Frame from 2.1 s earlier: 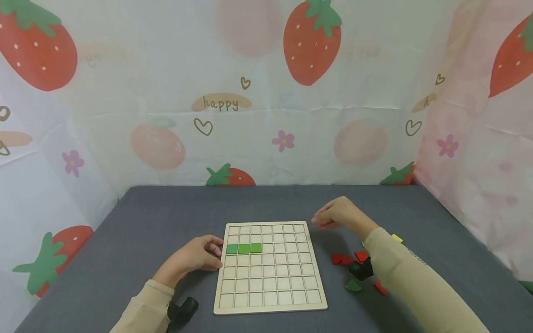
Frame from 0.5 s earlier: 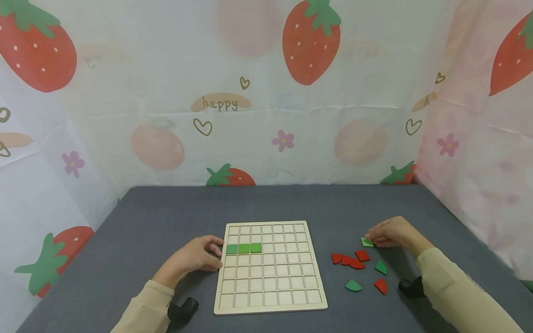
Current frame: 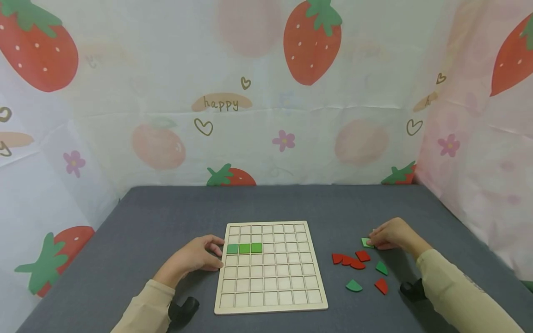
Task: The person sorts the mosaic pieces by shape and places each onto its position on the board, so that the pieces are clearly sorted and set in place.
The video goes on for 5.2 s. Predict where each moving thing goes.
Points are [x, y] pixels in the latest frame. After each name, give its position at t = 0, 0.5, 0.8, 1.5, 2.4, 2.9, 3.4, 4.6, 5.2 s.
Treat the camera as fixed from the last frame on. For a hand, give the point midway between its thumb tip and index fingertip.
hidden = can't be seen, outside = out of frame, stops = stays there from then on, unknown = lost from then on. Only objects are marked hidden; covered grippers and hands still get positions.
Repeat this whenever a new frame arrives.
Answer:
light green square tile: [367, 242] [362, 242] [350, 239] [314, 236] [282, 240] [274, 243] [270, 246] stops
right hand: [358, 236] [355, 235] [343, 232] [309, 227] [280, 231] [272, 234] [268, 236] [270, 231] [298, 217]

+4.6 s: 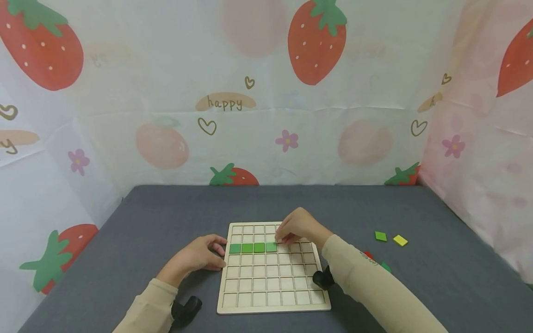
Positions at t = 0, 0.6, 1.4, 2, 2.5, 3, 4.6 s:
bright green square tile: [381, 237] [381, 237] [381, 237] [381, 237] [381, 237] [381, 236] [363, 234]
right hand: [273, 231] [301, 218] [335, 213] [356, 215] [365, 221] [372, 226] [356, 226]

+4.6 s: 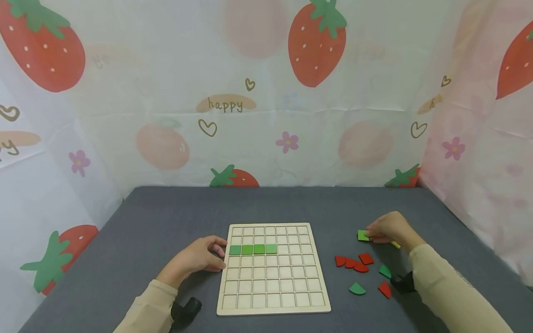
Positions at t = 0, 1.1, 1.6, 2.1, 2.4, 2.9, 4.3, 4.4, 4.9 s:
bright green square tile: [363, 236] [314, 239] [301, 241] [289, 245] [285, 246] stops
right hand: [356, 228] [309, 229] [296, 232] [287, 235] [283, 236] [282, 238] [316, 219] [324, 218] [346, 217]

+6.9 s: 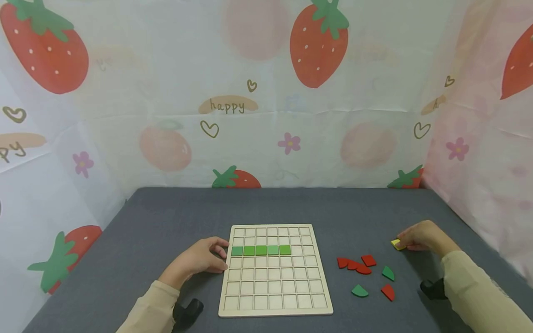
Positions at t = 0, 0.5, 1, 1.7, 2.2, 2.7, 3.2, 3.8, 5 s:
yellow square tile: hidden [395, 244] [380, 242] [344, 237] [327, 239] [310, 244] [299, 248] stops

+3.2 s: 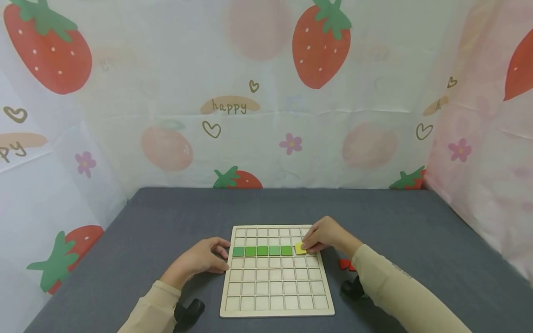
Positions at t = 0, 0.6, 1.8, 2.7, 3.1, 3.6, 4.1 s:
right hand: [296, 239] [295, 241] [337, 239] [361, 248] [361, 252] [364, 254] [359, 248]

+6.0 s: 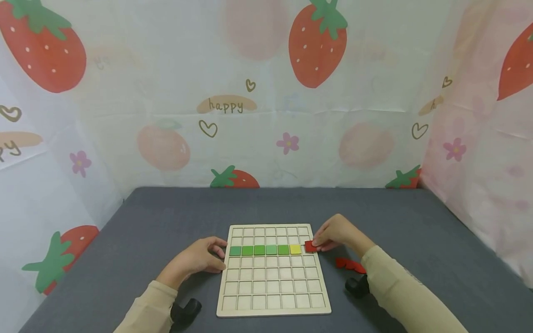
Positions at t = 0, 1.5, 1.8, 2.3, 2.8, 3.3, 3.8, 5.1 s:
red quarter-circle tile: [340, 263] [340, 263] [340, 263] [341, 262] [340, 261] [329, 254] [310, 246] [271, 255]
right hand: [306, 237] [325, 245] [330, 251] [333, 256] [331, 254] [322, 245] [306, 238] [269, 245]

